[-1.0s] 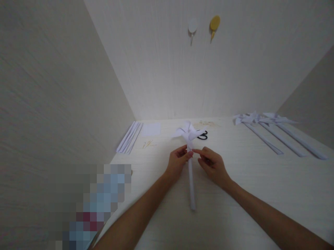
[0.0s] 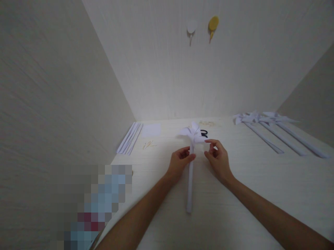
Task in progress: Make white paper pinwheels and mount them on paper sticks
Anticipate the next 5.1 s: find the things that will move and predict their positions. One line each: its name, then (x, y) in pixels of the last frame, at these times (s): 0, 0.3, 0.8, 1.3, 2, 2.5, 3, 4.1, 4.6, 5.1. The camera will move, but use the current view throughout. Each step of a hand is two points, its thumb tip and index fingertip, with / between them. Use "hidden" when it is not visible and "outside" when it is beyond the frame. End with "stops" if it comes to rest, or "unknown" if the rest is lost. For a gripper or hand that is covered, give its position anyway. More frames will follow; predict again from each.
white paper pinwheel on a stick: (191, 164) (191, 162) (186, 152) (191, 145) (196, 143) (213, 133) (227, 129) (235, 131) (238, 128) (311, 146)
left hand: (197, 156)/(194, 148) (195, 154)/(192, 148) (187, 148)/(183, 143) (195, 154)/(191, 150) (196, 155)/(192, 149) (195, 155)/(195, 152) (194, 156)/(195, 155) stops
right hand: (206, 152)/(205, 142) (202, 157)/(197, 147) (191, 166)/(198, 168) (190, 165)/(199, 169) (191, 162)/(197, 165) (207, 152)/(209, 150) (232, 138)/(231, 138) (245, 140)/(245, 141) (251, 142)/(252, 142) (328, 162)/(329, 162)

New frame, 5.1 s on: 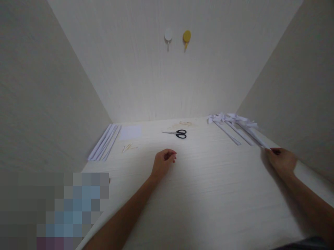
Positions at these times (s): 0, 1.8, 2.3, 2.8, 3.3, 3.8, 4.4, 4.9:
white paper pinwheel on a stick: (256, 139) (269, 144) (263, 142) stops
left hand: (176, 155)/(176, 155) (176, 156)/(176, 155) (176, 158)/(177, 157) (172, 155)/(175, 153) (123, 137)/(126, 138) (140, 139)/(137, 142) (136, 137)/(136, 139) (139, 135)/(137, 137)
right hand: (266, 150)/(267, 150) (281, 149)/(287, 148) (222, 143)/(223, 143) (177, 154)/(176, 154) stops

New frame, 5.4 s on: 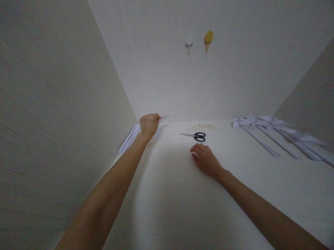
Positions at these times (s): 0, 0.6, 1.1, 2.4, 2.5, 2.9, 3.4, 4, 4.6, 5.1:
square white paper sheet: (161, 118) (194, 161) (195, 170) (190, 166) (190, 166) (193, 166) (199, 182) (200, 186) (200, 185) (201, 182)
left hand: (161, 117)/(158, 119) (182, 153)/(182, 160) (186, 160)/(184, 167) (184, 160)/(184, 162) (184, 160)/(182, 154) (187, 164)/(188, 160) (198, 175)/(191, 185) (202, 183)/(197, 188) (197, 173)/(195, 182) (200, 180)/(197, 182)
right hand: (194, 155)/(190, 155) (206, 159)/(206, 165) (204, 166)/(210, 174) (204, 180)/(201, 180) (204, 180)/(202, 181) (206, 180)/(202, 180) (201, 176)/(200, 173) (198, 176)/(199, 161) (198, 173)/(201, 158) (199, 170)/(203, 171)

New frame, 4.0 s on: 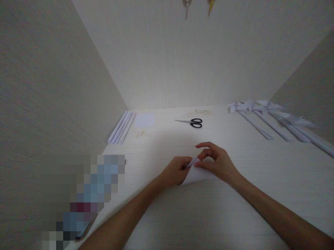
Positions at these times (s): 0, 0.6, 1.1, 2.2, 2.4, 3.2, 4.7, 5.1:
square white paper sheet: (196, 173) (196, 172) (198, 169) (198, 171) (198, 171) (198, 171) (197, 156) (196, 158)
left hand: (199, 171)/(193, 175) (193, 160)/(191, 169) (197, 168)/(194, 169) (195, 162)/(191, 168) (195, 162)/(192, 167) (195, 162)/(191, 168) (211, 182)/(205, 161) (212, 186)/(207, 161)
right hand: (195, 164)/(196, 148) (195, 161)/(198, 146) (195, 157)/(199, 159) (196, 159)/(199, 161) (196, 159)/(199, 162) (196, 158)/(200, 162) (201, 149)/(201, 152) (201, 149)/(200, 151)

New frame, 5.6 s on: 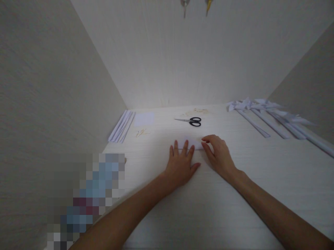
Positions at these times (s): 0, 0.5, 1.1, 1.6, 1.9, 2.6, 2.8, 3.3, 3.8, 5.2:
square white paper sheet: (190, 144) (186, 143) (187, 141) (189, 142) (191, 141) (189, 143) (188, 143) (179, 147) (180, 147) (183, 138)
left hand: (201, 165)/(194, 147) (189, 160)/(181, 144) (181, 161)/(178, 148) (181, 161)/(177, 148) (197, 162)/(191, 147) (185, 166)/(180, 151) (178, 167)/(173, 152) (178, 168)/(174, 153) (175, 167)/(173, 153) (176, 142)/(171, 133)
right hand: (203, 144)/(201, 142) (190, 159)/(188, 151) (180, 166)/(178, 151) (201, 157)/(202, 150) (210, 157)/(201, 150) (213, 158)/(201, 150) (213, 159)/(202, 149) (185, 167)/(182, 151) (191, 168)/(187, 152) (193, 146)/(192, 142)

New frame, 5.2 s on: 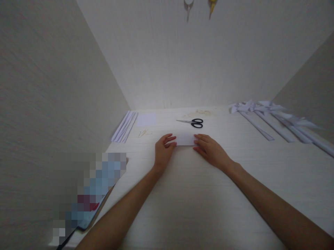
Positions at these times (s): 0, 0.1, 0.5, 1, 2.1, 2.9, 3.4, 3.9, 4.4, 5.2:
square white paper sheet: (185, 140) (186, 140) (189, 145) (186, 151) (190, 155) (192, 155) (188, 149) (186, 144) (185, 145) (188, 150)
left hand: (177, 143)/(173, 134) (179, 143)/(175, 135) (183, 145)/(182, 144) (184, 147)/(183, 151) (194, 157)/(185, 153) (194, 160)/(187, 154) (186, 154)/(183, 139) (180, 145)/(178, 141) (179, 144)/(177, 140) (184, 151)/(189, 149)
right hand: (195, 148)/(193, 143) (195, 147)/(194, 141) (198, 147)/(195, 139) (193, 156)/(197, 158) (189, 165)/(193, 161) (190, 166)/(200, 162) (193, 154)/(196, 142) (197, 147)/(193, 144) (200, 147)/(189, 142) (196, 153)/(191, 152)

